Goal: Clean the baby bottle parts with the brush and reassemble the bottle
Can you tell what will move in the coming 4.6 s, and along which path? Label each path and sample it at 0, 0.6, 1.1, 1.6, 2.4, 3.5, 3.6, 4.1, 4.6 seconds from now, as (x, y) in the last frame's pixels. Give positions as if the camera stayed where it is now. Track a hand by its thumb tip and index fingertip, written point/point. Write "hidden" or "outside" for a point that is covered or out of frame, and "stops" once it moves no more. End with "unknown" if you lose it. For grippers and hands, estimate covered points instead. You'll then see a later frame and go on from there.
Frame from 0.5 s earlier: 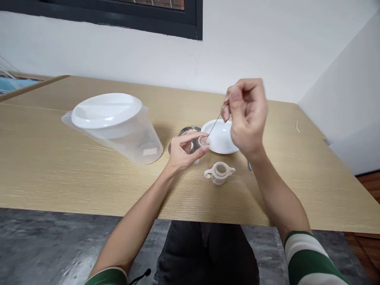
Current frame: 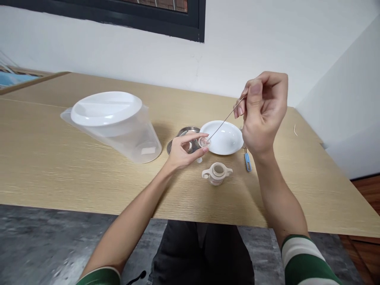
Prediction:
clear bottle nipple with weighted straw: (204, 142) (200, 138) (195, 135) (201, 141) (203, 141) (198, 141) stops
thin wire straw brush: (226, 120) (202, 127) (206, 127) (210, 127) (214, 124) (205, 127) (205, 128) (218, 121) (203, 128)
left hand: (208, 151)/(209, 136) (205, 145)/(204, 132) (201, 141)/(198, 129) (207, 151)/(206, 134) (209, 149)/(206, 132) (204, 148)/(200, 136) stops
right hand: (256, 81)/(252, 90) (203, 113)/(205, 121) (200, 120)/(203, 126) (227, 102)/(220, 105) (249, 85)/(246, 93) (216, 105)/(211, 112) (217, 103)/(215, 110) (263, 80)/(251, 90) (206, 109)/(204, 117)

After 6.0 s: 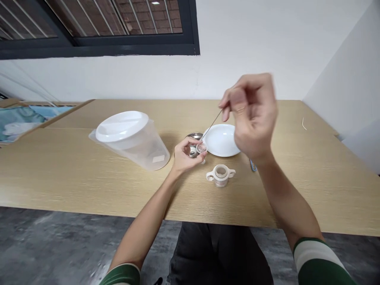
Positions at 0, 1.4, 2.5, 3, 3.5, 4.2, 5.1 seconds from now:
clear bottle nipple with weighted straw: (201, 149) (180, 132) (183, 139) (182, 139) (187, 145) (189, 146) hidden
thin wire straw brush: (213, 124) (229, 145) stops
left hand: (207, 153)/(200, 145) (185, 131)/(179, 125) (189, 135)/(184, 132) (187, 134)/(182, 133) (191, 140)/(185, 145) (193, 143)/(188, 141) (187, 135)/(184, 148)
right hand: (237, 91)/(233, 98) (264, 122)/(265, 126) (256, 134)/(254, 139) (254, 136)/(254, 146) (257, 137)/(254, 143) (257, 137)/(253, 139) (259, 137)/(264, 147)

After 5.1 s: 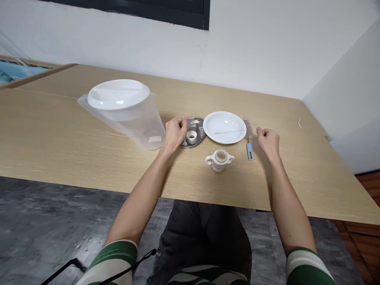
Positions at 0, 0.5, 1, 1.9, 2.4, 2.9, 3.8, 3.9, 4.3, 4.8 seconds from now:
bottle brush with blue handle: (249, 139) (251, 136) (277, 113) (253, 108) (240, 123) (231, 130) (234, 140) (234, 141) (234, 143) (235, 145)
clear baby bottle with white handles: (220, 160) (220, 160) (219, 157) (195, 127) (193, 127) (191, 127) (197, 136) (197, 136) (199, 138) (200, 139)
left hand: (188, 117)/(183, 130) (191, 122)/(193, 130) (225, 172)/(221, 147) (206, 123)/(197, 117) (203, 132)/(198, 119) (200, 134)/(194, 120) (205, 143)/(203, 130) (205, 144)/(204, 130) (206, 142)/(206, 131) (205, 143)/(207, 132)
right hand: (258, 128)/(262, 139) (249, 144)/(253, 148) (279, 124)/(272, 127) (258, 125)/(254, 124) (251, 130)/(250, 134) (243, 136)/(245, 139) (245, 142)/(248, 149) (245, 143)/(248, 150) (244, 144)/(249, 154) (244, 145)/(248, 157)

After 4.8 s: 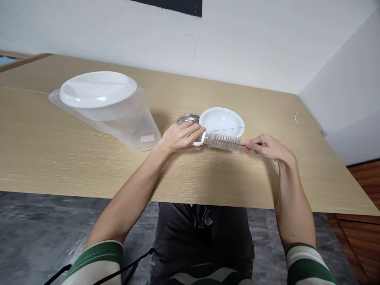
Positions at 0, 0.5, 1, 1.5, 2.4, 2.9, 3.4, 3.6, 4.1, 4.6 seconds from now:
bottle brush with blue handle: (234, 143) (231, 135) (230, 135) (232, 139) (232, 143) (227, 132) (229, 132) (228, 134) (227, 134) (228, 137)
clear baby bottle with white handles: (197, 138) (191, 130) (188, 129) (193, 134) (198, 138) (189, 134) (188, 134) (189, 136) (188, 136) (191, 139)
left hand: (202, 142)/(204, 131) (199, 135)/(199, 123) (196, 134)/(195, 122) (199, 139)/(200, 127) (202, 142)/(204, 132) (197, 139)/(196, 124) (194, 142)/(197, 128) (195, 143)/(197, 130) (196, 144)/(197, 133) (196, 146)/(199, 132)
right hand: (243, 144)/(247, 155) (241, 137)/(244, 146) (243, 141)/(238, 138) (245, 145)/(239, 141) (242, 144)/(247, 155) (244, 137)/(247, 130) (247, 135)/(250, 129) (248, 136)/(250, 130) (247, 133)/(249, 128) (247, 130)/(249, 144)

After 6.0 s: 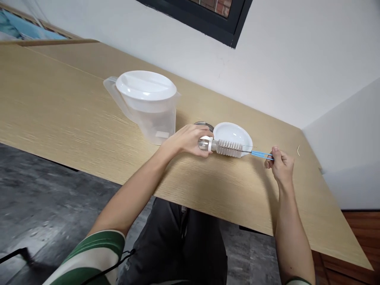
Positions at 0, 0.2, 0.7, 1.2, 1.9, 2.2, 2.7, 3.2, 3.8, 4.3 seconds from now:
right hand: (274, 147)/(271, 162) (269, 156)/(268, 148) (270, 154)/(268, 153) (269, 153)/(266, 158) (267, 154)/(265, 157) (267, 154)/(266, 155) (266, 154)/(268, 151) (264, 156)/(270, 150) (264, 155)/(268, 151) (264, 156)/(267, 151)

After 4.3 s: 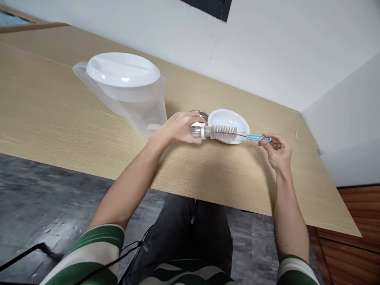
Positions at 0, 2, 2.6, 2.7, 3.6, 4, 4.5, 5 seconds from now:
bottle brush with blue handle: (237, 134) (237, 142) stops
left hand: (203, 138)/(207, 125) (204, 147)/(207, 138) (203, 145)/(206, 136) unknown
right hand: (261, 140)/(264, 136) (264, 142)/(263, 143) (265, 139)/(263, 140) (267, 138)/(265, 145) (266, 139)/(266, 137) (271, 137)/(265, 143) (267, 138)/(263, 135) (267, 140)/(265, 135)

